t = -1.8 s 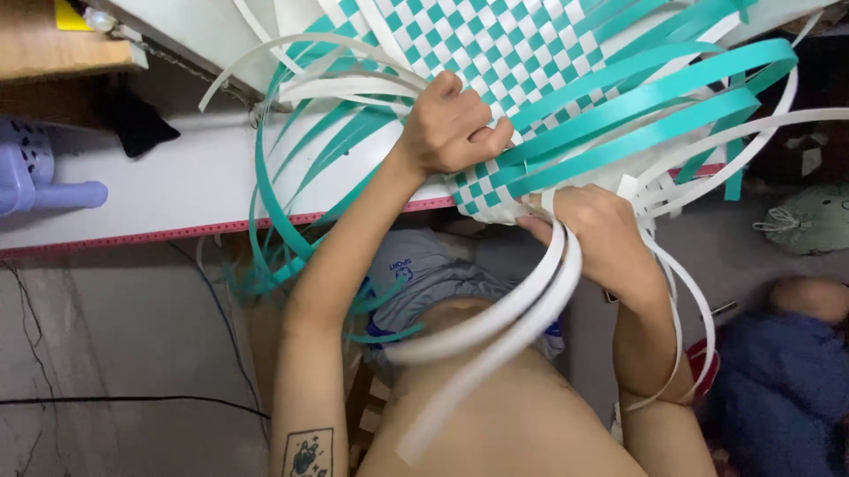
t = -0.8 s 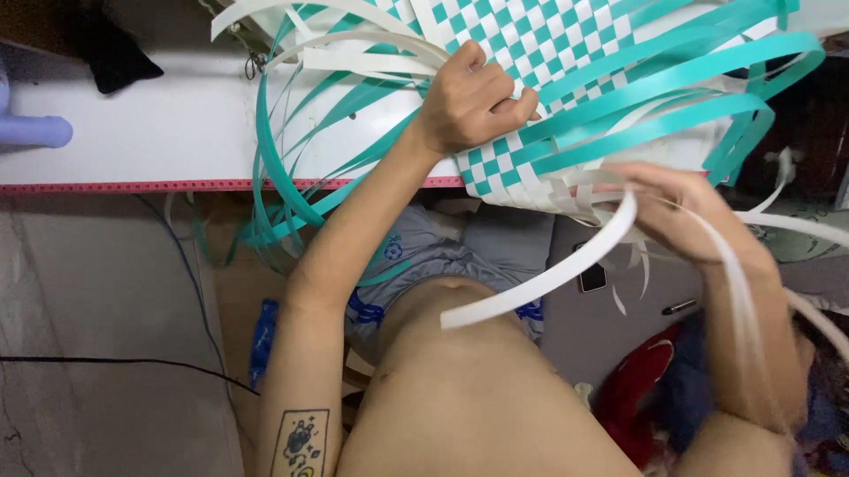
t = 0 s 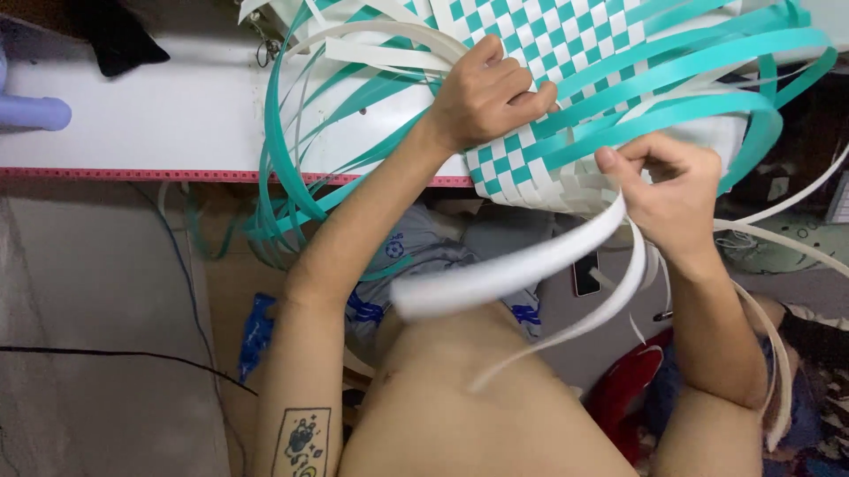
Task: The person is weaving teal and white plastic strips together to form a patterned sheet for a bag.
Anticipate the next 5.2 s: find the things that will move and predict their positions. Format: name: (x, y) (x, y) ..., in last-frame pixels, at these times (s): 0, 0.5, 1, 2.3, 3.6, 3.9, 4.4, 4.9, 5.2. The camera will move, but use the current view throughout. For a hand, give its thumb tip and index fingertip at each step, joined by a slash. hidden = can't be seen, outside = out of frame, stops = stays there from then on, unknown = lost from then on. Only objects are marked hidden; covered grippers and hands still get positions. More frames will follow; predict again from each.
teal and white woven plastic strip sheet: (544, 66) (549, 63) (551, 66) (564, 48) (571, 33) (555, 40) (550, 42) (557, 42) (561, 43)
left hand: (561, 100)/(544, 90) (567, 96)/(545, 87) (551, 72)/(529, 100) (542, 69)/(547, 68) (547, 83)/(509, 105) (532, 70)/(513, 84) (465, 128)/(458, 111) (495, 112)/(451, 78) (513, 125)/(527, 86)
right hand: (599, 150)/(611, 171) (569, 151)/(628, 192) (600, 188)/(625, 220) (642, 251)/(639, 241) (567, 148)/(567, 143) (555, 148)/(553, 148) (545, 150)/(545, 150) (538, 145)/(539, 155) (534, 142)/(538, 155)

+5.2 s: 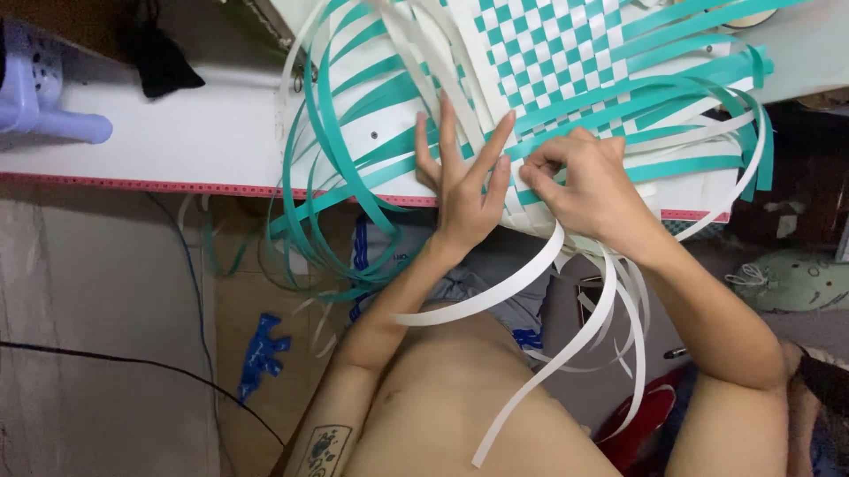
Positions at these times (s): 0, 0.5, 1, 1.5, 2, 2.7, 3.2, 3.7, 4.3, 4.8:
left hand: (504, 153)/(515, 119) (530, 212)/(530, 178) (540, 202)/(537, 173) (542, 204)/(529, 180) (543, 201)/(529, 179) (544, 204)/(531, 176) (548, 205)/(534, 178) (548, 208)/(522, 179) (544, 211)/(532, 176) (542, 211)/(532, 172)
right hand: (524, 170)/(528, 181) (519, 167)/(531, 171) (529, 148)/(552, 181) (665, 163)/(645, 164) (620, 269)/(585, 244) (573, 204)/(560, 190) (548, 198)/(540, 179) (521, 226)/(507, 232) (540, 192)/(536, 187) (540, 174)/(544, 178)

